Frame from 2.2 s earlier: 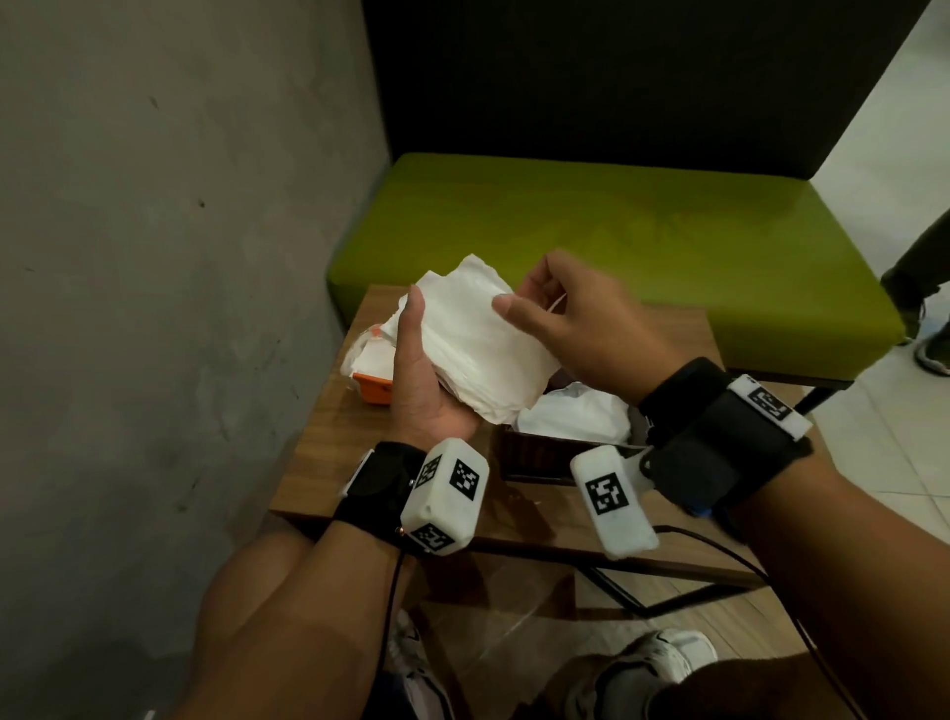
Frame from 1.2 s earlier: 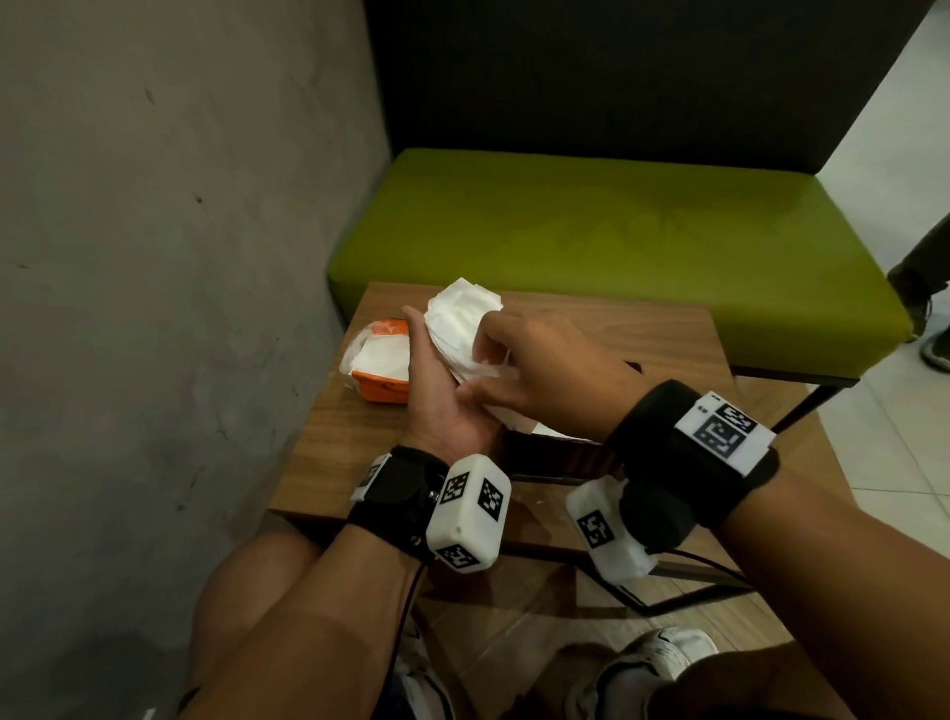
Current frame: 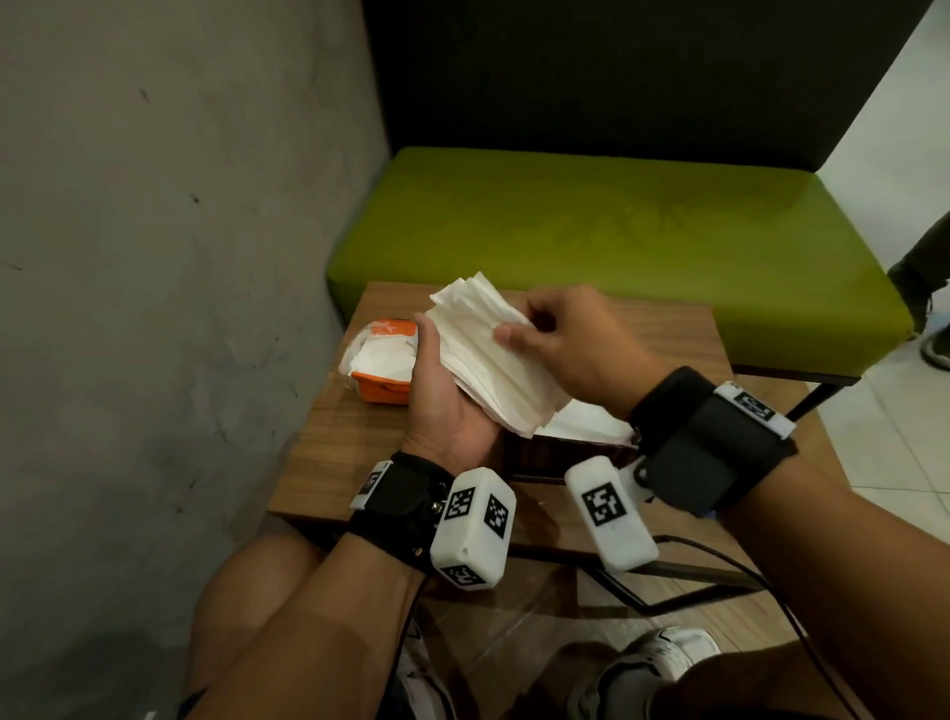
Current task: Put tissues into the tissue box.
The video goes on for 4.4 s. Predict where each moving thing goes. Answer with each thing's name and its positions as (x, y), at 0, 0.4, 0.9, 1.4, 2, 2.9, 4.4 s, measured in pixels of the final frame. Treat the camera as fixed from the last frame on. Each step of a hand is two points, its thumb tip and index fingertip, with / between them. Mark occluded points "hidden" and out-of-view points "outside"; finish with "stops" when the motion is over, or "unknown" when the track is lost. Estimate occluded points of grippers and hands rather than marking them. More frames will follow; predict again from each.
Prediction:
stack of white tissues: (490, 355) (475, 344) (487, 360) (494, 352) (491, 347) (523, 351) (525, 347)
left hand: (423, 311)/(500, 308) (422, 312)/(499, 305) (454, 320)/(516, 311) (481, 327)/(507, 317) (485, 319)/(497, 315) (490, 343)/(489, 323) (512, 313)/(527, 318)
right hand: (497, 328)/(529, 347) (488, 337)/(507, 346) (500, 309)/(511, 305) (512, 320)/(526, 327) (511, 298)/(506, 346) (548, 319)/(542, 310) (560, 292)/(531, 312)

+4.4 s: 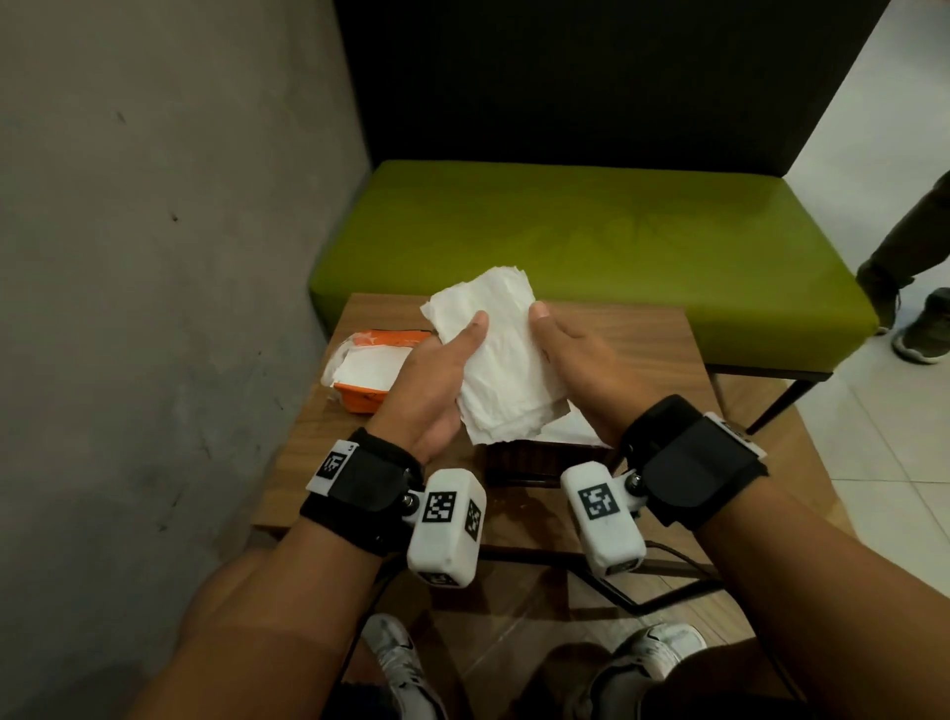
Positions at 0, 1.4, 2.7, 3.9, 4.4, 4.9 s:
stack of white tissues: (500, 353) (537, 362) (555, 394) (541, 413) stops
left hand: (487, 321)/(502, 325) (510, 352)/(504, 309) (519, 395)/(518, 370) (509, 431)/(508, 389) (332, 334)/(334, 335) (341, 375)/(347, 367)
right hand: (531, 299)/(506, 319) (573, 344)/(560, 347) (597, 389)/(618, 372) (592, 429)/(567, 401) (469, 352)/(467, 353) (390, 396)/(391, 374)

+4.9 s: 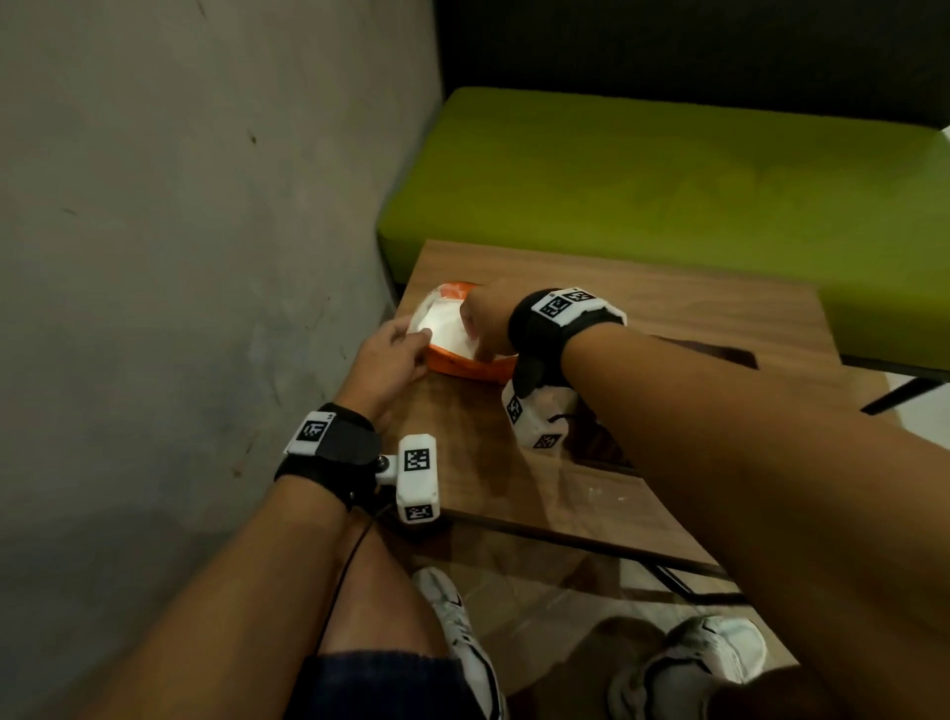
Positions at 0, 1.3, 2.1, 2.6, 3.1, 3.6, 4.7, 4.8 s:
stack of white tissues: (448, 322) (453, 314) (474, 267) (519, 312) (614, 321) (620, 325) (621, 338) (624, 336)
orange plastic tissue pack: (459, 340) (465, 342) (481, 346) stops
left hand: (425, 333)/(430, 325) (411, 334)/(429, 332) (372, 288)/(380, 286) (503, 279)/(537, 263) (559, 282)/(634, 286) (544, 294)/(664, 283) (546, 294)/(643, 298) (536, 293)/(623, 296)
right hand: (478, 362)/(477, 337) (473, 324)/(478, 317) (478, 273)/(486, 274) (576, 236)/(575, 251) (689, 304)/(706, 299) (643, 338)/(650, 348) (638, 260)/(660, 279) (665, 243)/(687, 267)

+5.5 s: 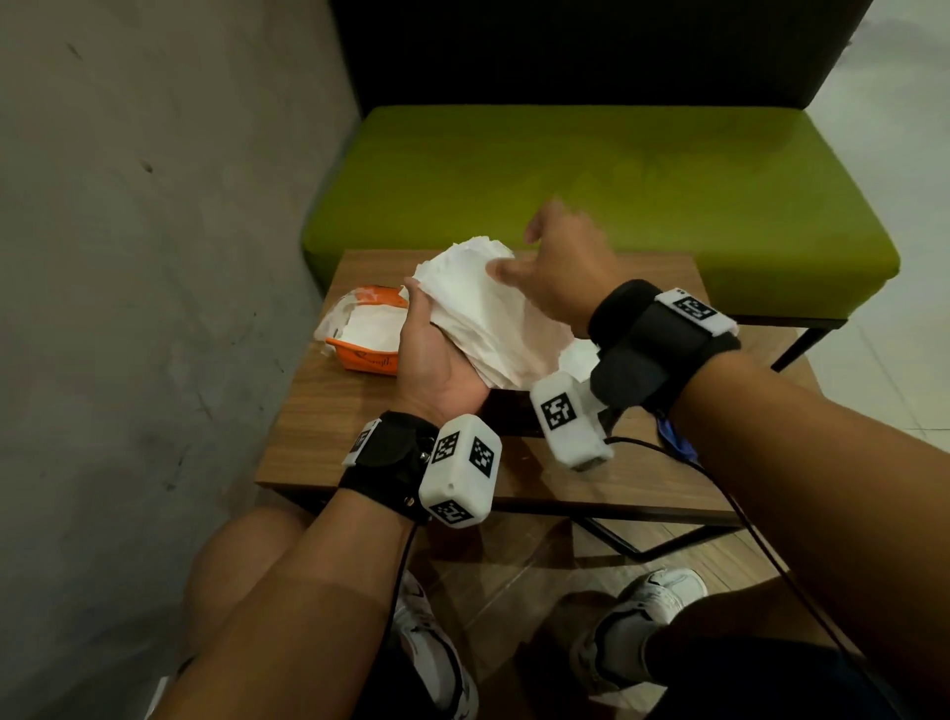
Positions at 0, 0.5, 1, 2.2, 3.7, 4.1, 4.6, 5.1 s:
stack of white tissues: (487, 312) (490, 298) (481, 315) (485, 289) (514, 261) (483, 286) (490, 293) (490, 290)
left hand: (417, 275)/(491, 272) (412, 287)/(475, 278) (433, 279)/(482, 273) (400, 262)/(478, 258) (467, 281)/(471, 266) (446, 229)/(513, 256) (470, 278)/(505, 276) (476, 277)/(505, 275)
right hand: (496, 259)/(527, 245) (539, 219)/(549, 211) (509, 287)/(512, 281) (497, 268)/(519, 263) (538, 279)/(535, 260) (504, 320)/(496, 294) (516, 271)/(531, 275) (525, 292)/(521, 280)

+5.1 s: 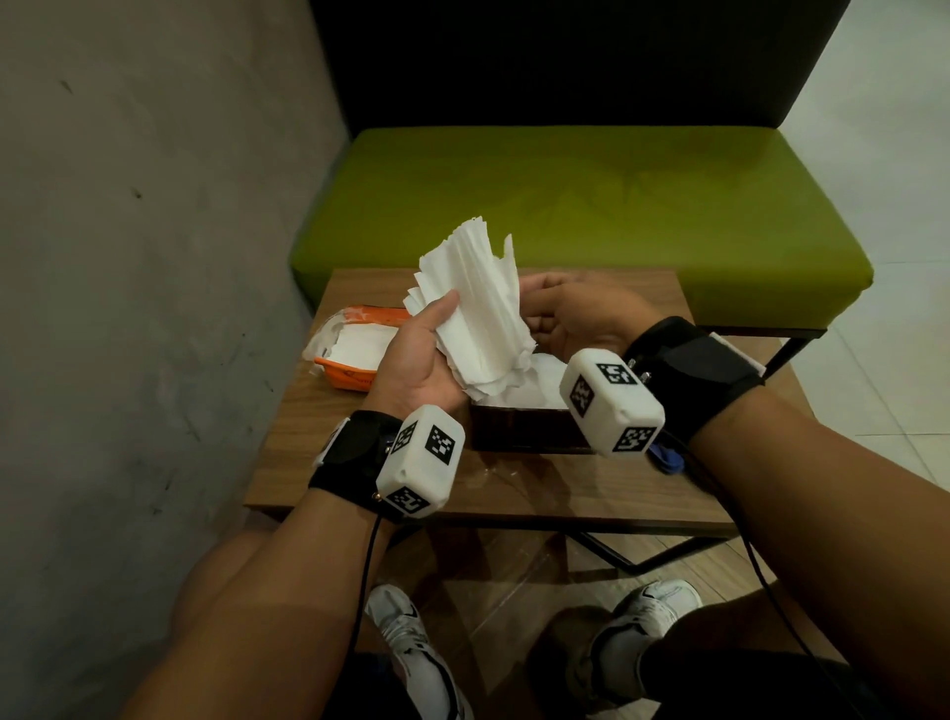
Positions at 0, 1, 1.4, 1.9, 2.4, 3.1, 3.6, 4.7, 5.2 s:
stack of white tissues: (475, 309) (472, 312) (468, 312) (483, 318) (489, 301) (475, 326) (496, 328) (511, 322) (530, 325)
left hand: (461, 297)/(489, 294) (473, 306)/(478, 294) (477, 303)/(481, 293) (479, 312)/(488, 299) (464, 297)/(490, 298) (454, 325)/(465, 312) (438, 280)/(488, 293) (486, 320)/(481, 313) (499, 325)/(497, 317)
right hand: (509, 311)/(504, 299) (509, 282)/(515, 282) (498, 288)/(513, 292) (513, 278)/(522, 285) (527, 242)/(520, 255) (565, 180)/(555, 187) (492, 276)/(503, 291) (533, 302)/(532, 299) (553, 304)/(554, 296)

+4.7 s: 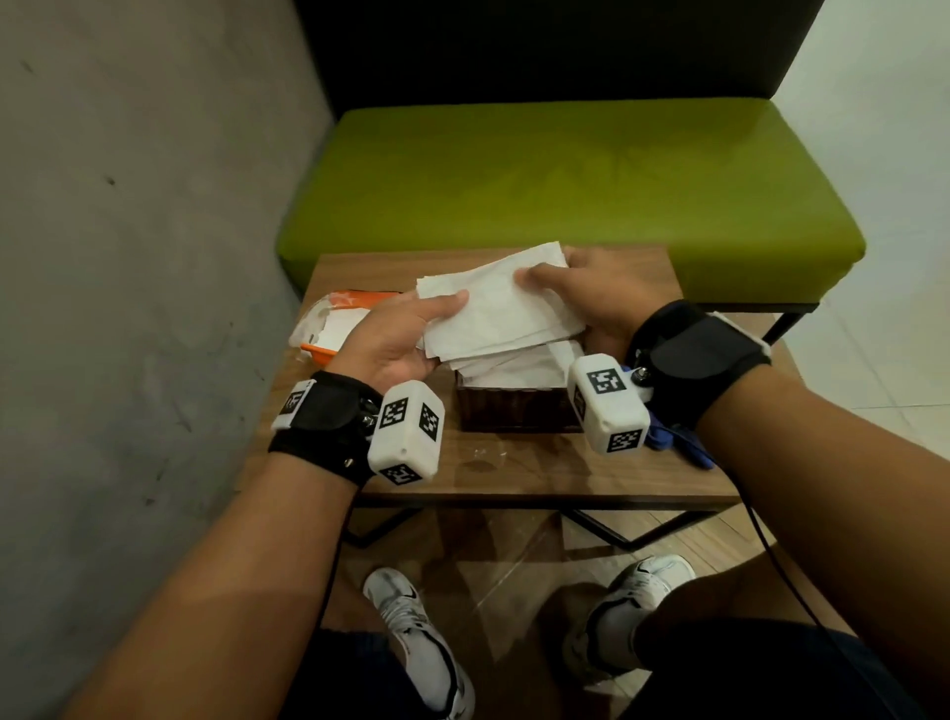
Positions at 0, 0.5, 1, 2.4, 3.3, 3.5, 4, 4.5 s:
stack of white tissues: (497, 303) (517, 305) (528, 334) (525, 360) (569, 331) (569, 331) (569, 331) hidden
orange plastic tissue pack: (334, 327) (334, 327) (334, 327) (334, 327) (339, 341) (340, 340) (338, 338) (339, 356)
left hand: (471, 301)/(467, 295) (484, 306)/(483, 297) (487, 326)/(457, 299) (497, 381)/(484, 334) (309, 339)/(304, 345) (317, 346)/(317, 343) (311, 344)/(314, 340) (302, 349)/(306, 348)
right hand: (517, 281)/(517, 278) (538, 282)/(539, 274) (563, 331)/(595, 323) (569, 369)/(567, 341) (356, 346)/(356, 334) (345, 374)/(351, 342) (348, 347)/(358, 339) (358, 321)/(358, 313)

